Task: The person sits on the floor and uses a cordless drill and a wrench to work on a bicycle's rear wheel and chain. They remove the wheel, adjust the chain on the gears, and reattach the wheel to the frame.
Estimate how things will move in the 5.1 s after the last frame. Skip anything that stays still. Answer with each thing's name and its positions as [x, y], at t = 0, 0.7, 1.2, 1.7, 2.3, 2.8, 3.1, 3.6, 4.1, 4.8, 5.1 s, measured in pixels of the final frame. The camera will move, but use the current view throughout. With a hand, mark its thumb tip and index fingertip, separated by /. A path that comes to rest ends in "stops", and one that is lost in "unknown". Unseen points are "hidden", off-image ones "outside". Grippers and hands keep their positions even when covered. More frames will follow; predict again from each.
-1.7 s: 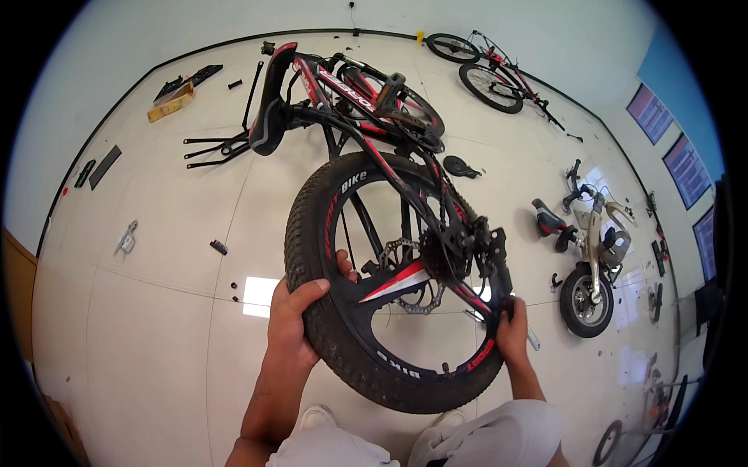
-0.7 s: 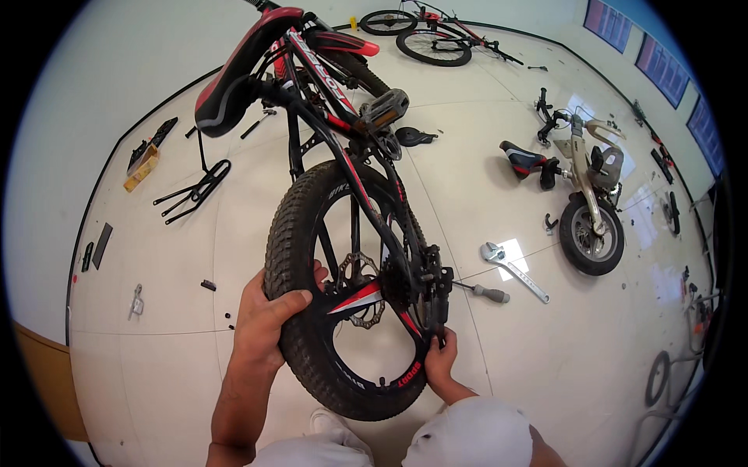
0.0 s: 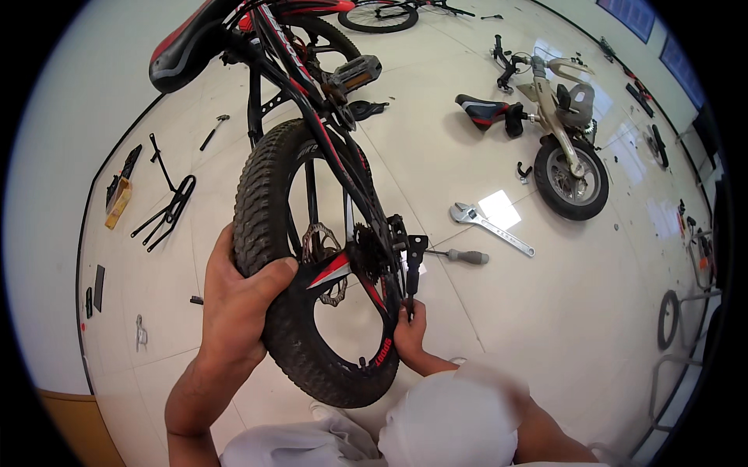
black and red bicycle: [316, 152] [348, 153] [378, 160] [371, 168] [372, 171] [369, 172] [261, 139] [295, 162] [260, 163] [302, 156] [293, 164]
black kickstand: [413, 280] [408, 282] [406, 289] [426, 275] [436, 276] [451, 274] [489, 277] [508, 250] [419, 217] [314, 270] [324, 267]
left hand: [291, 266]/[274, 221] [310, 241]/[271, 184] [319, 277]/[301, 175] [321, 282]/[304, 184] [332, 283]/[308, 185] [329, 273]/[319, 182] [386, 225]/[363, 161] [401, 101]/[381, 99] [276, 88]/[328, 99] [326, 271]/[319, 263] [335, 271]/[326, 261]
right hand: [404, 308]/[405, 301] [399, 306]/[400, 305] [399, 307]/[397, 313] [429, 288]/[434, 290] [434, 283]/[447, 286] [452, 285]/[453, 295] [504, 259]/[478, 249] [534, 160]/[485, 138] [388, 283]/[437, 152] [387, 285]/[458, 151] [352, 297]/[441, 170]

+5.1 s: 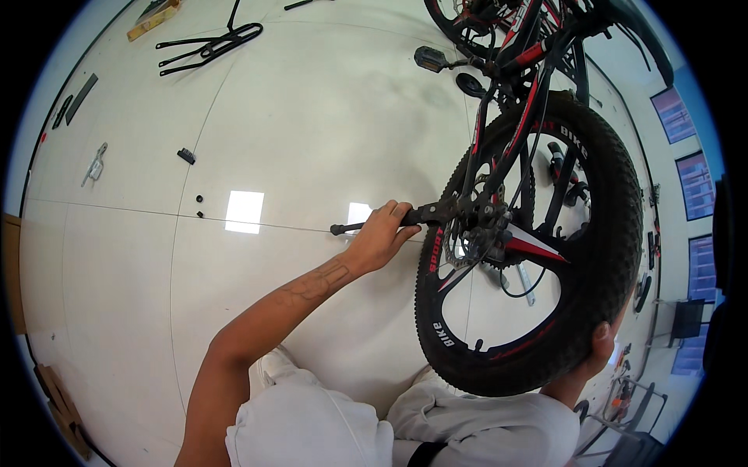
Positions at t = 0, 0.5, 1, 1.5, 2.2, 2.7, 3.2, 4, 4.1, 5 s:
black and red bicycle: [532, 140] [529, 137] [522, 135] [506, 119] [502, 114] [501, 113] [508, 121] [533, 116] [534, 119] [514, 136]
black kickstand: [403, 218] [413, 215] [415, 216] [409, 211] [405, 210] [406, 210] [404, 212] [411, 215] [411, 216] [427, 226]
left hand: [415, 230]/[409, 213] [423, 229]/[420, 211] [416, 224]/[425, 210] [409, 218]/[417, 205] [400, 220]/[404, 202] [381, 218]/[378, 196] [408, 226]/[407, 209] [414, 228]/[412, 209] [414, 229]/[413, 209] [449, 232]/[458, 209]
right hand: [591, 325]/[621, 255] [605, 324]/[617, 275] [605, 323]/[632, 250] [590, 337]/[582, 297] [583, 342]/[574, 302] [604, 359]/[593, 306] [553, 371]/[546, 332] [570, 369]/[553, 321] [570, 367]/[553, 320] [574, 330]/[595, 327]

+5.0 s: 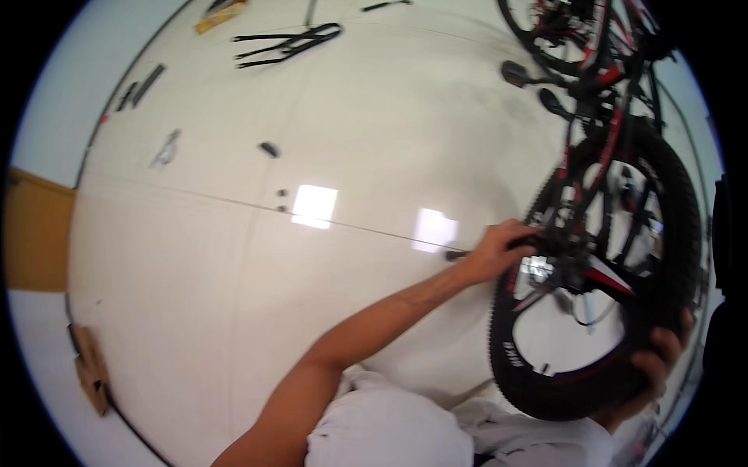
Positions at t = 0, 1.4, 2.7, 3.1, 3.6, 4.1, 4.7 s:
black and red bicycle: [602, 169] [597, 185] [614, 199] [687, 242] [674, 224] [601, 182] [597, 206]
small black axle nut: [282, 193] [282, 193] [305, 193] [291, 220] [356, 210] [498, 195] [541, 226]
small black axle nut: [282, 209] [295, 215] [309, 199] [344, 231] [388, 270] [426, 304] [426, 304]
left hand: [530, 252]/[540, 231] [291, 225]/[290, 208] [310, 196]/[305, 190] [298, 214]/[295, 204] [373, 249]/[373, 242] [491, 200]/[483, 197] [523, 241]/[525, 229]
right hand: [629, 362]/[646, 361] [619, 381]/[637, 357] [623, 391]/[640, 366] [604, 407]/[616, 383] [602, 406]/[610, 372] [608, 414]/[610, 376] [624, 399]/[641, 397]

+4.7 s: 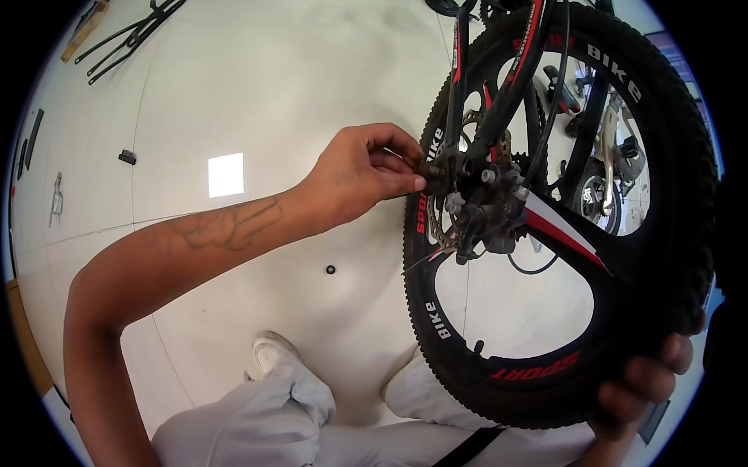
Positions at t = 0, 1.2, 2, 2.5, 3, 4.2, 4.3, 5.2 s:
black and red bicycle: [526, 117] [528, 128] stops
small black axle nut: [421, 173] [440, 166] [439, 164] [435, 170] [440, 168] [435, 168] [434, 168] [436, 174]
left hand: [417, 181]/[419, 162] [439, 165]/[424, 175] [430, 175]/[431, 159] [426, 179]/[429, 165] [433, 171]/[425, 171] [432, 167]/[422, 179] [429, 159]/[415, 183] [430, 181]/[432, 167]
right hand: [596, 370]/[618, 382] [603, 401]/[606, 395] [594, 412]/[599, 408] [591, 416]/[600, 413] [589, 419]/[603, 417] [586, 424]/[613, 425] [585, 425]/[615, 427] [602, 414]/[644, 409]

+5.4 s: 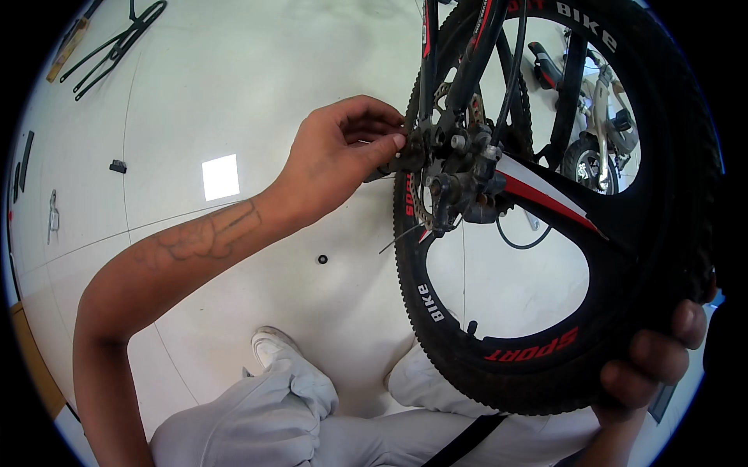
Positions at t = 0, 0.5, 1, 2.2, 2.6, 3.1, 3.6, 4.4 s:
left hand: [400, 144]/[398, 128] [393, 160]/[400, 140] [396, 151]/[400, 141] [396, 158]/[403, 141] [401, 141]/[399, 147] [408, 122]/[386, 163] [394, 154]/[399, 139] [409, 127]/[385, 166]
right hand: [607, 398]/[653, 393] [599, 409]/[625, 360] [595, 412]/[612, 354] [589, 390]/[610, 361] [572, 391]/[597, 371] [582, 371]/[607, 361] [576, 363]/[606, 363] [595, 363]/[617, 356]

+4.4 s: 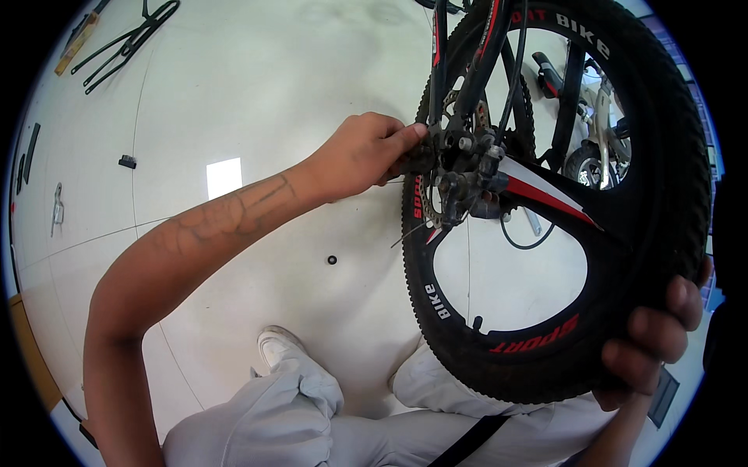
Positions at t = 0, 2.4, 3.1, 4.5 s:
small black axle nut: [418, 144] [388, 144] [415, 150] [417, 147]
left hand: [421, 131]/[396, 167] [374, 155]/[380, 142] [404, 159]/[410, 142] [420, 132]/[396, 166]

